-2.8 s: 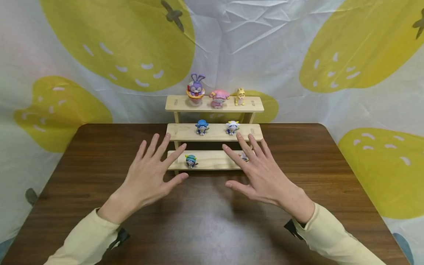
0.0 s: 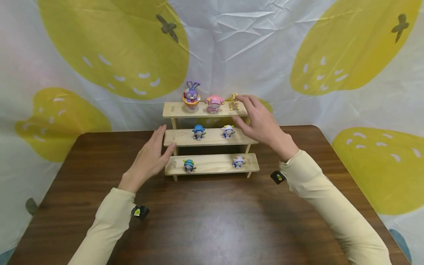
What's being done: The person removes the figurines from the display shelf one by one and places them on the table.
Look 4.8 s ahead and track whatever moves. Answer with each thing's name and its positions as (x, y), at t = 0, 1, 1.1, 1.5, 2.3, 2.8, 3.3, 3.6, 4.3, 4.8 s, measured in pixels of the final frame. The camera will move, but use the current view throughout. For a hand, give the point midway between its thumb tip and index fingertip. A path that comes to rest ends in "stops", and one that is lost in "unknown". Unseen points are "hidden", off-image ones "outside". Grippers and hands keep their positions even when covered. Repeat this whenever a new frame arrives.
yellow bunny figurine: (234, 102) (234, 102) (234, 102) (235, 101) (235, 101) (235, 102) (237, 104) (237, 108) (236, 118) (232, 128)
right hand: (236, 108) (235, 102) (235, 102) (234, 101) (234, 101) (234, 102) (236, 104) (237, 108) (235, 118) (232, 127)

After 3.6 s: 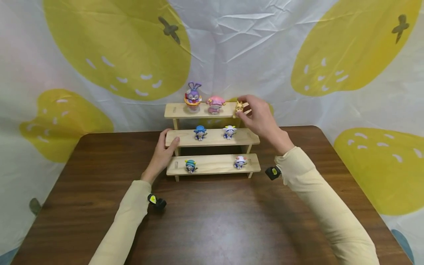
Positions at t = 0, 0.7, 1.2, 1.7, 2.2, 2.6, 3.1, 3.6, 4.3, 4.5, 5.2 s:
yellow bunny figurine: (239, 109) (237, 119) (233, 128) (222, 142) (216, 151) (210, 159) (201, 169) (192, 178) (180, 190) (179, 193) (176, 196)
right hand: (238, 108) (236, 118) (233, 127) (222, 141) (216, 149) (210, 156) (202, 167) (193, 176) (183, 187) (182, 190) (178, 193)

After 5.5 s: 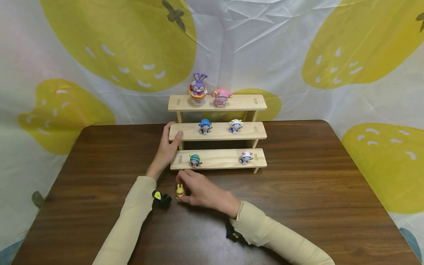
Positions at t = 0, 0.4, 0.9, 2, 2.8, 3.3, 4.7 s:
right hand: (183, 188) (183, 188) (185, 187) (195, 179) (205, 162) (213, 148) (225, 110)

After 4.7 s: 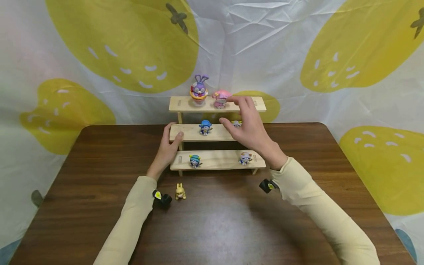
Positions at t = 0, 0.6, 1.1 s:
right hand: (226, 111) (226, 103) (222, 100)

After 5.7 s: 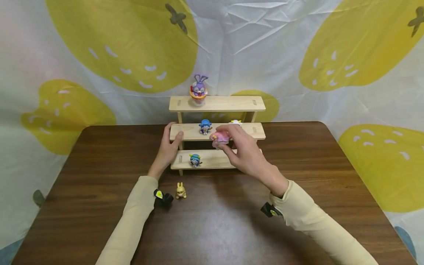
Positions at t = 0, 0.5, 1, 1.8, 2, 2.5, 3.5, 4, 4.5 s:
pink figurine: (220, 138) (220, 146) (219, 155) (208, 172) (205, 175) (203, 182) (202, 188) stops
right hand: (219, 138) (218, 146) (218, 154) (208, 169) (207, 173) (202, 181) (202, 186) (204, 182) (206, 174)

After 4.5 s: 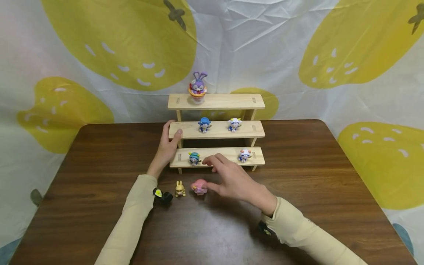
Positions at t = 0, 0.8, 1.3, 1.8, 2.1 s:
right hand: (206, 172) (207, 148) (205, 133) (207, 121) (207, 113)

